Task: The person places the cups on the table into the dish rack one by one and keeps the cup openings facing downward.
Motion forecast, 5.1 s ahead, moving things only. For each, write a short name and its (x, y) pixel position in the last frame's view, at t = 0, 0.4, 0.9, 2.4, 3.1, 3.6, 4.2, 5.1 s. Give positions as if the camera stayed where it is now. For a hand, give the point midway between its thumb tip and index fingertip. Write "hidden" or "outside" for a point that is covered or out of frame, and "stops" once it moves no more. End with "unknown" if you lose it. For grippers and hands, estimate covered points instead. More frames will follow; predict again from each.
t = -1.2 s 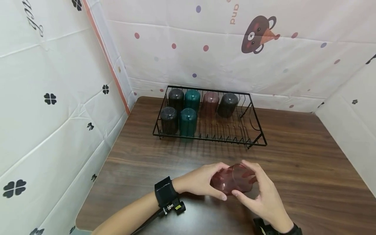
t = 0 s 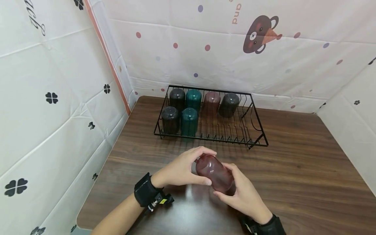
translucent pink cup: (216, 174) (216, 172) (216, 172) (215, 171) (216, 170) (215, 169) (216, 167) (218, 167)
left hand: (215, 169) (223, 170) (225, 172) (222, 171) stops
right hand: (219, 180) (214, 178) (211, 177) (212, 176) (211, 174) (211, 174) (212, 173) (214, 172)

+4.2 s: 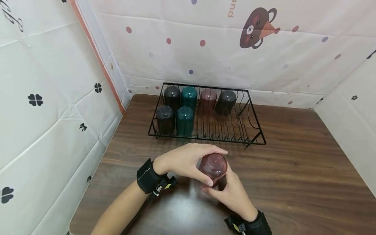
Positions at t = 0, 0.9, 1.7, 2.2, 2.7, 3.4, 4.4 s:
translucent pink cup: (213, 169) (215, 168) (214, 156) (210, 146) (211, 147) (212, 128) (214, 115)
left hand: (222, 170) (219, 170) (218, 156) (214, 148) (215, 147) (217, 126) (217, 114)
right hand: (209, 174) (211, 173) (217, 171) (245, 153) stops

